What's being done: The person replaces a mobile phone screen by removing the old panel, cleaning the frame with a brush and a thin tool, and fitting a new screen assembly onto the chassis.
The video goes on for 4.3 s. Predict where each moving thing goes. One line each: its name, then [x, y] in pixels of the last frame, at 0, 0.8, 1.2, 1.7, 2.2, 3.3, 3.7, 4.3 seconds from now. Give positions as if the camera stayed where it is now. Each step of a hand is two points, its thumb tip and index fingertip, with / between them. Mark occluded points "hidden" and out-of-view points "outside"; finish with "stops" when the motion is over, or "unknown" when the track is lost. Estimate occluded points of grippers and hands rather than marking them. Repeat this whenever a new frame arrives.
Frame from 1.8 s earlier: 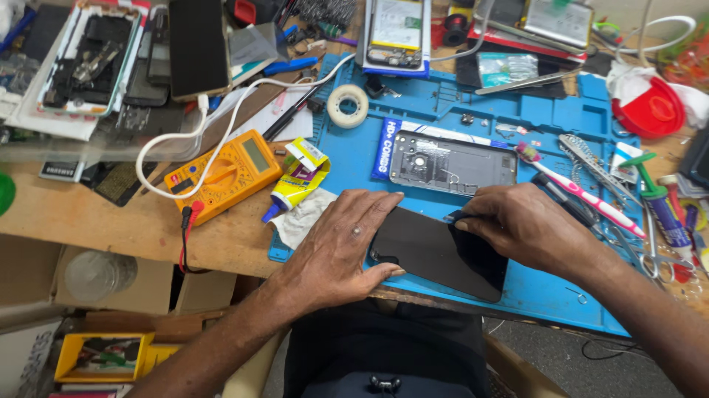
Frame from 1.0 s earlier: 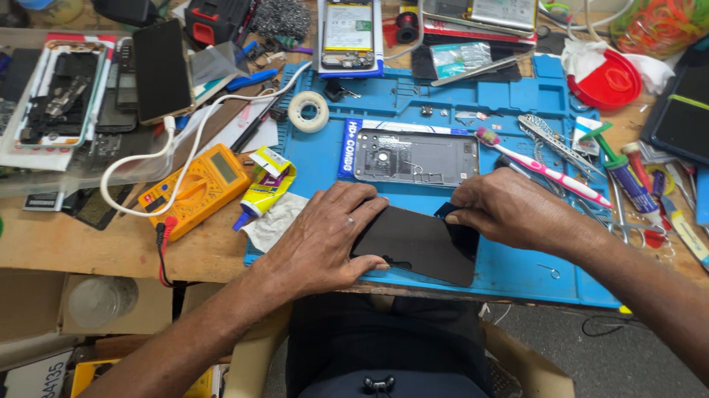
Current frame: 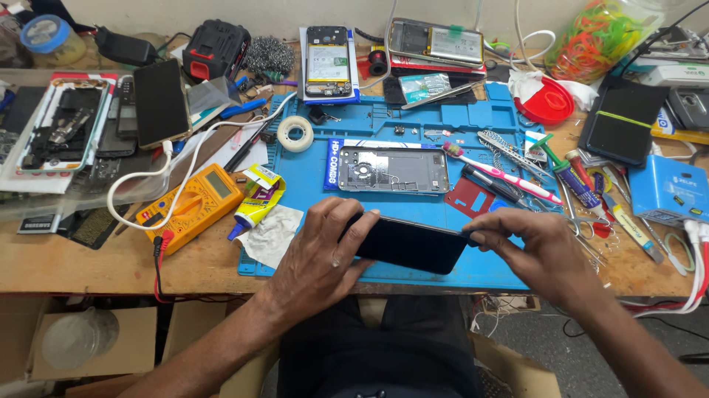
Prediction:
phone screen panel: [405, 243] [399, 247] [403, 246] [403, 244] [404, 245] [408, 248] [413, 230] [405, 214]
phone chassis frame: [405, 234] [397, 239] [401, 238] [402, 235] [402, 239] [407, 239] [414, 222] [408, 182]
small black pry pick: [469, 235] [455, 255] [459, 256] [460, 264] [466, 264] [465, 247] [464, 241] hidden
left hand: [368, 265]/[375, 210] [409, 277]/[437, 260] [422, 278]/[441, 256] [433, 280]/[443, 251] [441, 281]/[442, 253] [437, 281]/[443, 257] [454, 238]/[452, 225] [381, 182]/[368, 187]
right hand: [476, 244]/[469, 232] [471, 264]/[467, 251] [474, 266]/[472, 250] [470, 273]/[469, 261] [477, 274]/[479, 263] [464, 274]/[466, 262] [472, 251]/[471, 240] [462, 196]/[439, 177]

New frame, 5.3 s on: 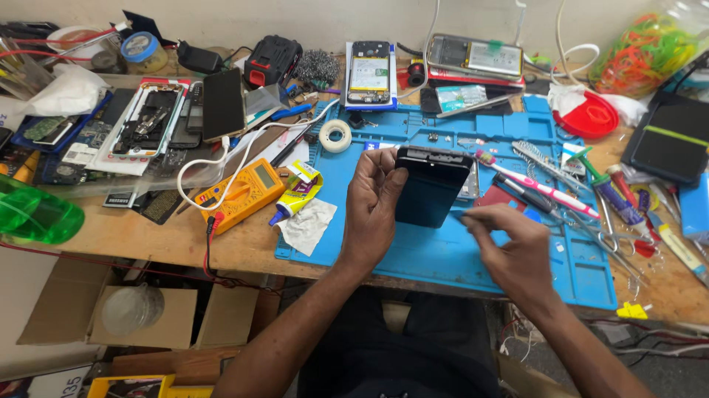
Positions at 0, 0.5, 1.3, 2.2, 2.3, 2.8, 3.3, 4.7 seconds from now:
phone screen panel: [428, 193] [435, 199] [427, 223] [416, 203] [419, 197] [427, 195] [432, 199] hidden
phone chassis frame: [433, 166] [445, 170] [428, 202] [402, 182] [404, 182] [403, 186] [396, 200] [481, 196]
left hand: [406, 170]/[399, 171] [411, 186]/[408, 185] [419, 169]/[474, 166] [449, 180]/[415, 142] [448, 179]/[412, 143] [446, 200]/[427, 163] [435, 211]/[428, 170] [421, 248]/[421, 206]
right hand: [468, 221]/[468, 212] [479, 207]/[491, 167] [463, 223]/[475, 194] [516, 204]/[516, 188] [518, 198]/[513, 185] [521, 193]/[517, 177] [465, 174]/[456, 152] [487, 236]/[495, 147]

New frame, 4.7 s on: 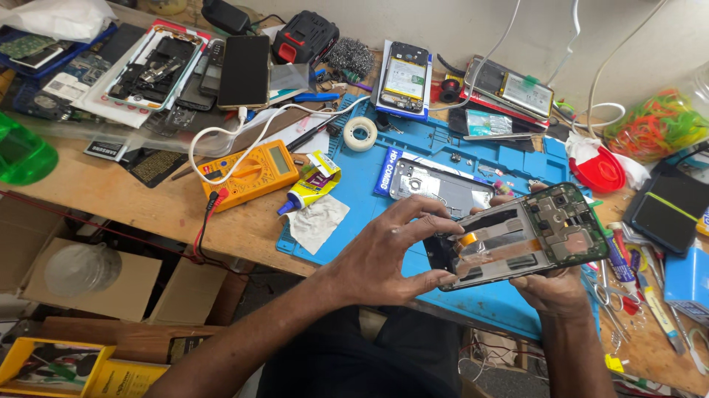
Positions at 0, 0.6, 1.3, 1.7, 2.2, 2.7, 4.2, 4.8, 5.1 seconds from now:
phone screen panel: hidden hidden [522, 239] [525, 235] [546, 232] [534, 223] hidden hidden hidden
phone chassis frame: [518, 237] [527, 231] [455, 223] [412, 212] [445, 278] [432, 268] [371, 198] [445, 231] [448, 260]
left hand: [446, 278]/[455, 234] [416, 262]/[403, 262] [451, 276]/[461, 191] [422, 265]/[425, 180] [452, 309]/[454, 225] [438, 299]/[436, 219] [340, 194]/[386, 200] [412, 239]/[451, 209] [348, 217]/[343, 169]
right hand: [514, 277]/[534, 187] [524, 274]/[550, 193] [490, 275]/[532, 191] [517, 260]/[549, 206] [478, 236]/[519, 220] [498, 233]/[534, 210] [382, 306]/[379, 301] [442, 304]/[487, 241] [483, 316]/[500, 243]

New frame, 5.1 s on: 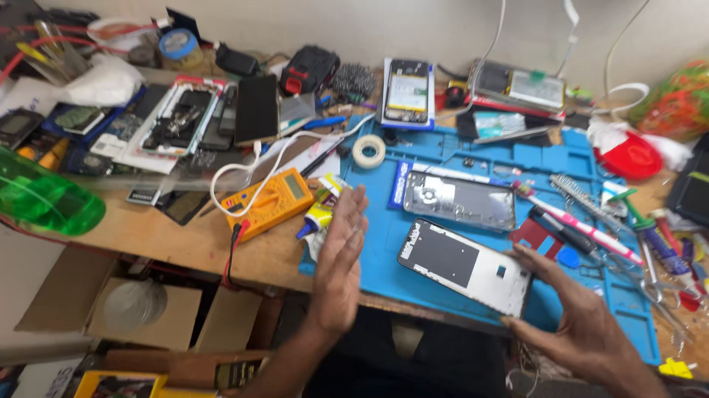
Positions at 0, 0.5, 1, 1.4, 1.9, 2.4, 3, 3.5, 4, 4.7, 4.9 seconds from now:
left hand: [359, 235]/[352, 188] [392, 267]/[390, 206] [409, 286]/[408, 200] [412, 288]/[413, 212] [382, 236]/[373, 204] [343, 240]/[332, 220] [361, 245]/[354, 221] [399, 267]/[400, 239] [395, 268]/[395, 242] [393, 274]/[391, 247] [392, 274]/[391, 247]
right hand: [511, 324]/[522, 246] [564, 279]/[572, 241] [540, 287]/[545, 254] [589, 249]/[592, 231] [560, 230]/[560, 215] [555, 280]/[555, 256] [580, 302]/[574, 278] [578, 270]/[579, 252] [587, 253]/[594, 244] [666, 289]/[665, 280] [655, 301]/[660, 292]

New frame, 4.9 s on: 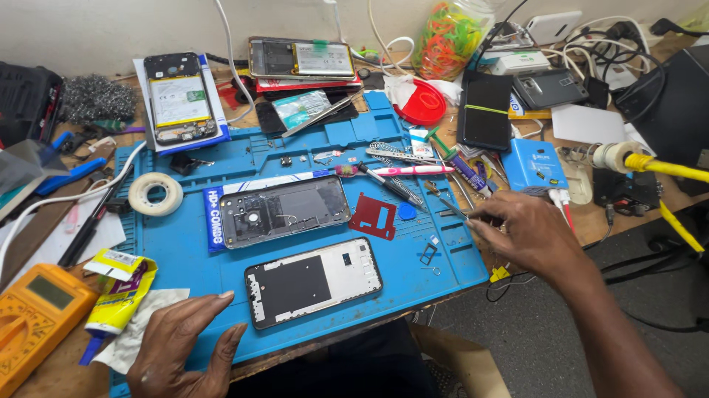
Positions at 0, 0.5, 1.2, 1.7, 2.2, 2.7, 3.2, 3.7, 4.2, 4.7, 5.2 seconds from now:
thin metal scraping tool: [456, 210] [442, 206] [469, 312] [462, 298] [425, 293] [412, 291] [406, 286] [390, 264] [390, 262] [393, 225] [395, 223]
left hand: [243, 323]/[226, 296] [238, 322]/[218, 292] [390, 356]/[399, 327] [324, 324]/[330, 263] [323, 317]/[318, 273] [323, 318]/[314, 275] [321, 317]/[314, 274] [321, 318]/[310, 279] [313, 318]/[313, 276] stops
right hand: [474, 225]/[475, 215] [450, 219]/[460, 204] [488, 303]/[481, 289] [425, 290]/[432, 282] [390, 286]/[393, 275] [381, 279]/[384, 269] [376, 271]/[377, 261] [367, 251]/[366, 240] [366, 249]/[365, 237] [365, 231]/[362, 224] [366, 231]/[365, 224]

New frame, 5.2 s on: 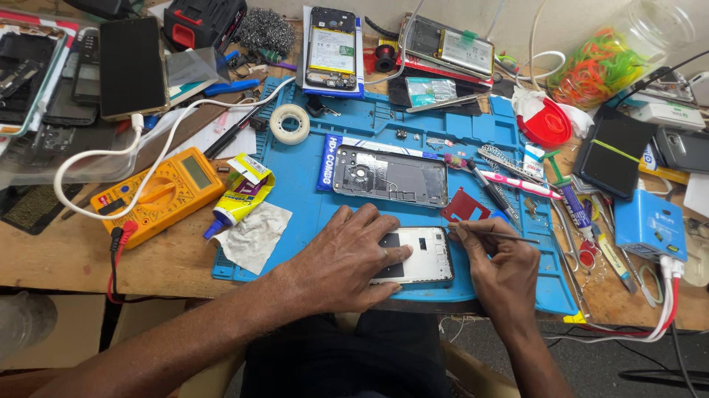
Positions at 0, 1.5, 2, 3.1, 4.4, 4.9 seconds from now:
phone chassis frame: [397, 255] [392, 256] [390, 256] [408, 273] [397, 260] [395, 258]
pink and white toothbrush: [503, 179] [503, 179] [503, 179] [503, 179] [487, 253] [513, 254]
left hand: [393, 292]/[404, 253] [372, 292]/[370, 227] [373, 292]/[368, 226] [372, 305]/[380, 232] [368, 297]/[376, 234] [366, 291]/[370, 229]
right hand: [460, 232]/[460, 225] [452, 228]/[458, 226] [448, 227]/[456, 225] [590, 271]/[591, 251] [501, 267]/[477, 236] [524, 283]/[496, 249]

